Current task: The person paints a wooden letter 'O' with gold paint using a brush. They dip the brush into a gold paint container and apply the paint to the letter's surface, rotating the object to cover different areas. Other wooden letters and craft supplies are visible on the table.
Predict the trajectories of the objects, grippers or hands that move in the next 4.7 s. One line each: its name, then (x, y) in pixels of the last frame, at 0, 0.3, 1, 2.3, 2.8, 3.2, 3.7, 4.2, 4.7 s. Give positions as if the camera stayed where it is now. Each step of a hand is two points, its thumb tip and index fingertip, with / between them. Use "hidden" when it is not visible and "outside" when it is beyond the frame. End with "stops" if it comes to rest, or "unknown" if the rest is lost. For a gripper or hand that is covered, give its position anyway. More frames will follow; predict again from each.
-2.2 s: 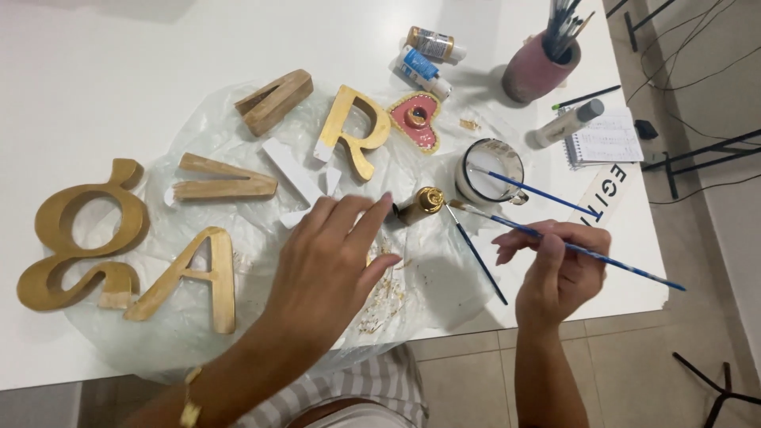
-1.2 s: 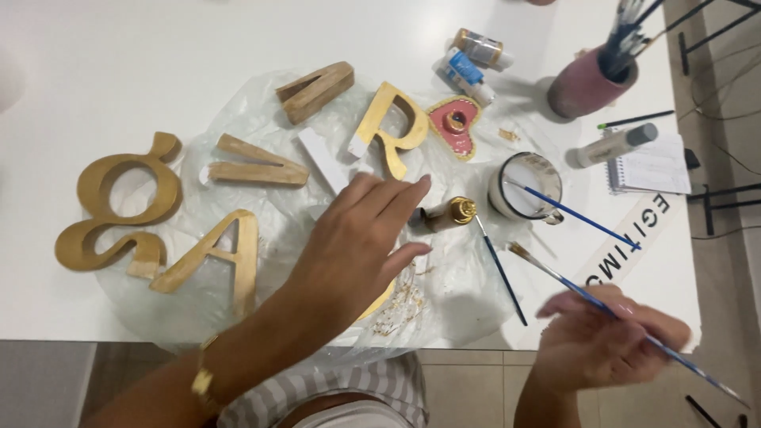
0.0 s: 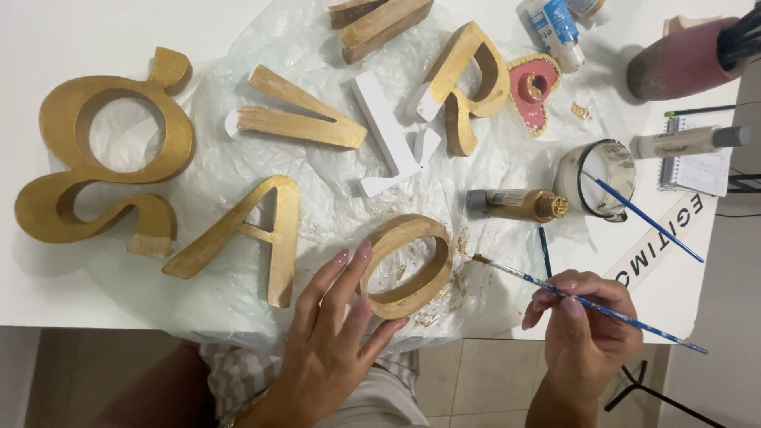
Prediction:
blue paintbrush with paint-stained handle: (583, 301) (570, 308) (517, 299) (566, 317) (569, 320) (592, 335) (674, 416) (598, 340) (664, 413)
gold wooden letter O: (404, 266) (415, 274) (409, 259) (424, 272) (428, 279) (450, 296) (470, 323) (462, 336) (464, 327)
left hand: (409, 318)/(377, 292) (404, 311)/(393, 344) (410, 312)/(357, 278) (418, 321)/(365, 254) (419, 324)/(375, 263) (425, 335)/(407, 294) (428, 346)/(430, 327) (445, 364)/(417, 333) (450, 359)/(436, 336)
right hand: (569, 298)/(568, 290) (562, 308)/(546, 303) (506, 301)/(498, 298) (562, 316)/(554, 315) (565, 321)/(554, 315) (589, 331)/(581, 328) (620, 405)/(621, 383) (590, 340)/(569, 334) (638, 396)/(620, 390)

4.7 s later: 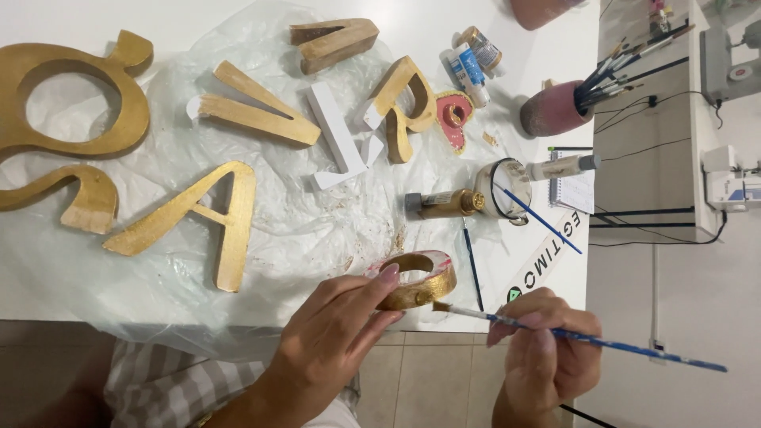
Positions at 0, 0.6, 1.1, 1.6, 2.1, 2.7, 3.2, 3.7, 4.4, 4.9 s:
blue paintbrush with paint-stained handle: (561, 334) (510, 360) (474, 374) (482, 367) (499, 366) (520, 369) (550, 362) (556, 344) (565, 332) (569, 322)
gold wooden letter O: (411, 279) (419, 275) (424, 273) (426, 272) (430, 273) (442, 274) (436, 276) (435, 277) (444, 277) (436, 277)
left hand: (399, 316)/(390, 277) (411, 306)/(410, 279) (417, 307)/(423, 284) (418, 306)/(424, 284) (421, 312)/(419, 284) (425, 307)/(416, 280) (416, 310)/(413, 280) (407, 320)/(406, 271) (416, 313)/(414, 273) (402, 320)/(403, 271)
right hand: (543, 325)/(531, 324) (519, 380)/(506, 367) (478, 377)/(477, 371) (490, 378)/(485, 366) (511, 376)/(500, 362) (520, 362)/(507, 352) (531, 344)/(523, 330) (541, 326)/(535, 318) (549, 316)/(541, 308) (558, 310)/(548, 306)

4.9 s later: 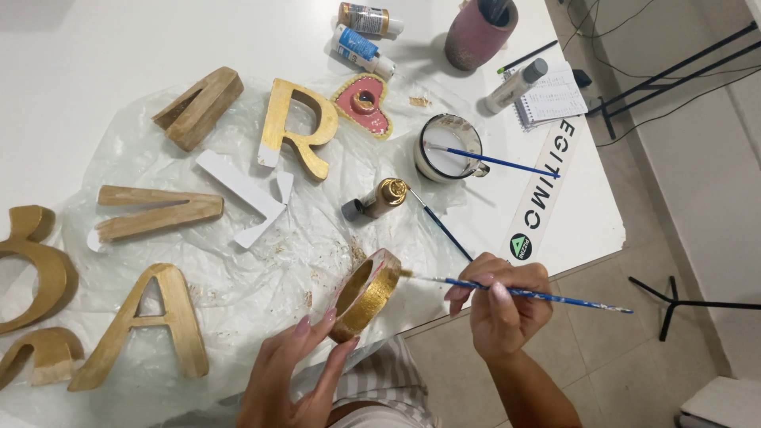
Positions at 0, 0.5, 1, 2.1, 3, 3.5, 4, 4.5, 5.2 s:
blue paintbrush with paint-stained handle: (509, 291) (496, 308) (491, 297) (425, 394) (434, 389) (454, 368) (486, 358) (515, 356) (508, 319)
left hand: (354, 346)/(309, 313) (346, 347)/(297, 315) (349, 343)/(326, 332) (356, 339)/(326, 327) (363, 331)/(330, 328) (366, 332)/(331, 330) (365, 332)/(332, 327) (366, 338)/(331, 320) (364, 341)/(332, 330)
right hand: (495, 282)/(481, 282) (480, 297)/(472, 297) (473, 289)/(461, 282) (429, 407)/(420, 394) (441, 408)/(424, 385) (462, 367)/(439, 353) (485, 350)/(459, 345) (496, 338)/(477, 337) (483, 311)/(461, 303)

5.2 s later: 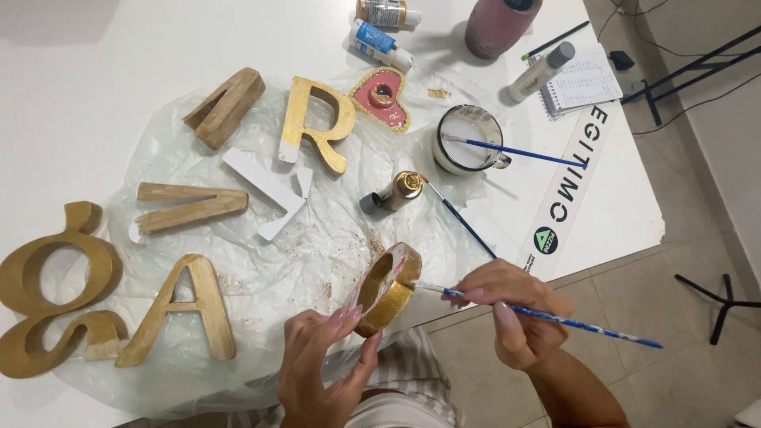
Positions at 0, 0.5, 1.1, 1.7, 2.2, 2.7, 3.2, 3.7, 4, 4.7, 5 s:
blue paintbrush with paint-stained handle: (521, 310) (524, 289) (518, 267) (492, 219) (492, 218) (489, 210) (523, 239) (525, 283) (527, 296) (529, 336) (488, 350)
left hand: (378, 330)/(344, 317) (376, 336)/(340, 322) (374, 339)/(340, 323) (369, 335)/(346, 327) (364, 340)/(325, 323) (359, 338)/(332, 325) (356, 340)/(321, 319) (356, 338)/(308, 329) (359, 339)/(313, 334) (358, 339)/(312, 332) (358, 341)/(326, 324)
right hand: (496, 301)/(472, 293) (505, 283)/(479, 274) (502, 269)/(486, 267) (483, 224)/(465, 230) (487, 220)/(468, 227) (482, 211)/(466, 220) (508, 241)/(496, 238) (497, 278)/(481, 266) (497, 286)/(483, 278) (503, 320)/(490, 312) (483, 333)/(471, 330)

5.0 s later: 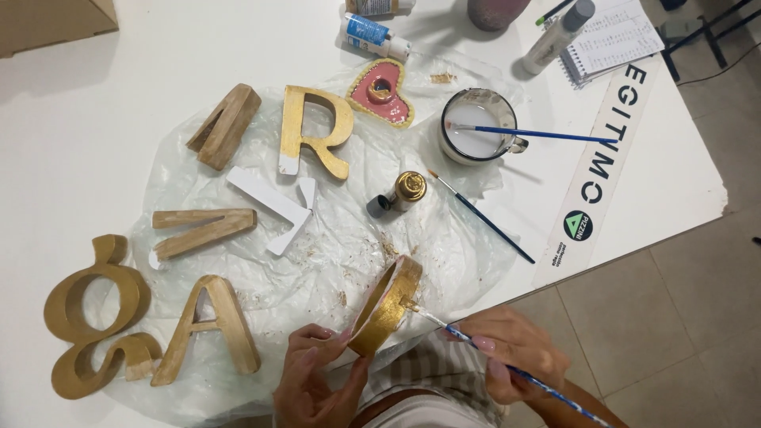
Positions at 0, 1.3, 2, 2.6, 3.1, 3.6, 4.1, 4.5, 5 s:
blue paintbrush with paint-stained handle: (499, 363) (534, 320) (531, 290) (535, 332) (458, 383) (439, 402) (484, 374) (493, 377) (518, 396)
left hand: (369, 352)/(331, 340) (366, 349)/(311, 355) (367, 349)/(310, 354) (368, 352)/(320, 346) (373, 353)/(345, 339) (372, 353)/(339, 345) (377, 354)/(320, 348) stops
right hand: (494, 343)/(479, 343) (518, 316)/(493, 303) (513, 286)/(492, 293) (503, 323)/(478, 323) (459, 392)/(446, 375) (444, 408)/(452, 412) (451, 373)/(436, 366) (458, 374)/(440, 366) (488, 394)/(469, 381)

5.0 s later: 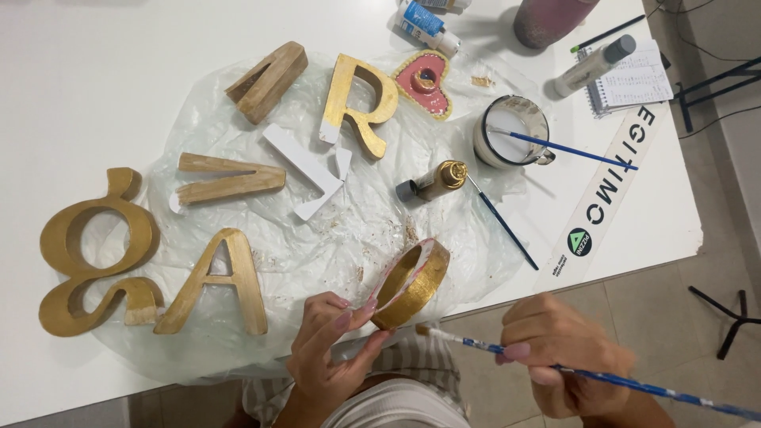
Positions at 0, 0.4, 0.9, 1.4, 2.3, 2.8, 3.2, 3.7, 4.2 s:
blue paintbrush with paint-stained handle: (564, 370) (572, 346) (554, 367) (424, 383) (439, 374) (495, 358) (527, 359) (564, 346) (585, 321)
left hand: (389, 327)/(349, 314) (392, 328)/(350, 313) (391, 329)/(348, 314) (389, 329)/(351, 316) (385, 330)/(345, 313) (387, 328)/(343, 311) (386, 329)/(345, 313) (389, 330)/(370, 311) (389, 327)/(366, 312)
right hand: (539, 364)/(508, 355) (535, 343)/(536, 332) (540, 365)/(513, 367) (406, 366)/(429, 385) (438, 405)/(428, 369) (493, 391)/(464, 338) (532, 381)/(492, 338) (541, 338)/(501, 320) (560, 305)/(508, 298)

